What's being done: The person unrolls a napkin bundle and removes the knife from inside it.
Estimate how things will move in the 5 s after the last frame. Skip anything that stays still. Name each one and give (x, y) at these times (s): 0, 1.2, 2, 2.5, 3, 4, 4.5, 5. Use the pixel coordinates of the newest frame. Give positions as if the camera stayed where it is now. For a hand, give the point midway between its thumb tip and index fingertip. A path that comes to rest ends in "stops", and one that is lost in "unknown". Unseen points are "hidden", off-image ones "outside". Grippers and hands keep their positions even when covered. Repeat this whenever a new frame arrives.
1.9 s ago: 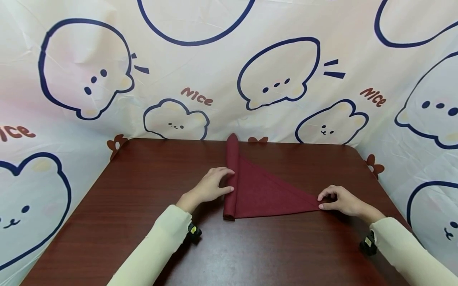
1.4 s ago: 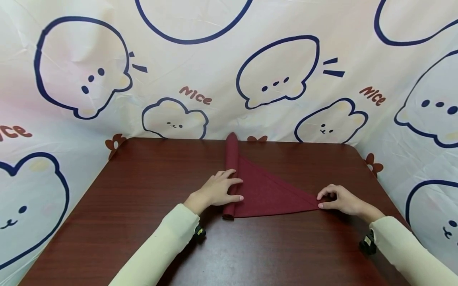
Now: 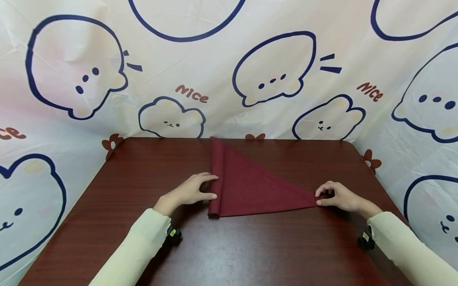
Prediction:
left hand: (213, 187) (210, 186) (219, 184) (221, 189) (217, 189) (205, 187) (198, 187) (195, 187)

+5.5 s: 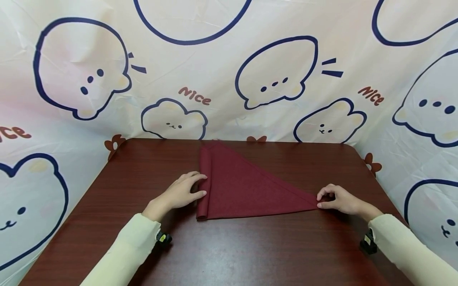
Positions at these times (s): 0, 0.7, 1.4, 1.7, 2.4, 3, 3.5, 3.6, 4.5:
left hand: (201, 185) (213, 190) (206, 191) (203, 190) (197, 189) (192, 188) (187, 187) (187, 187) (190, 184)

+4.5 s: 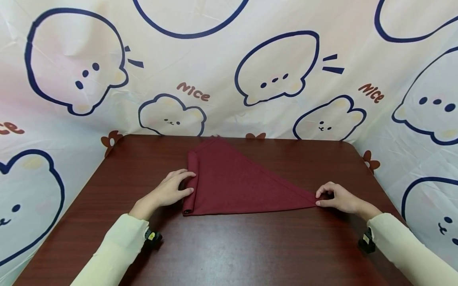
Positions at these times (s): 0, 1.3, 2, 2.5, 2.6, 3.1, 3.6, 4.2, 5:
left hand: (189, 182) (196, 189) (190, 189) (183, 188) (182, 188) (174, 188) (169, 187) (169, 188) (165, 184)

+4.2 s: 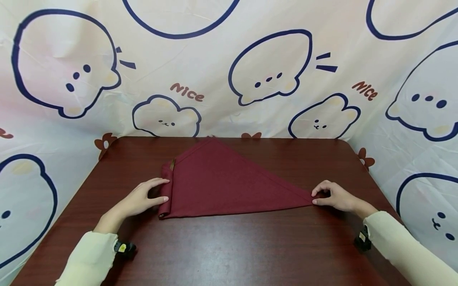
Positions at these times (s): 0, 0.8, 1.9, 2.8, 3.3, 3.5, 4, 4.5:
wooden knife: (172, 165) (173, 165) (173, 165) (172, 165) (168, 167) (164, 169) (161, 172) (160, 172)
left hand: (164, 190) (160, 186) (178, 192) (173, 196) (167, 197) (164, 197) (156, 197) (154, 197)

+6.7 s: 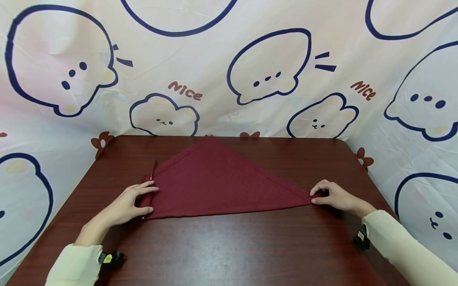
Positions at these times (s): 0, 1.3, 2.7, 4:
wooden knife: (152, 176) (143, 180) (139, 180) (125, 189)
left hand: (152, 200) (139, 200) (141, 203) (120, 205)

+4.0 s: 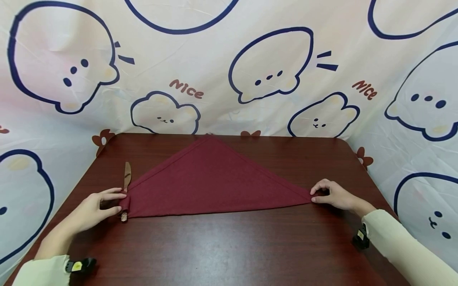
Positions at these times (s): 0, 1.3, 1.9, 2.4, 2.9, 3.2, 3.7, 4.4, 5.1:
wooden knife: (126, 187) (127, 183) (126, 184) (124, 186) (118, 187) (119, 186) (119, 186) (116, 187) (114, 190)
left hand: (121, 203) (133, 204) (128, 203) (125, 204) (117, 205) (122, 204) (123, 205) (119, 206) (104, 206)

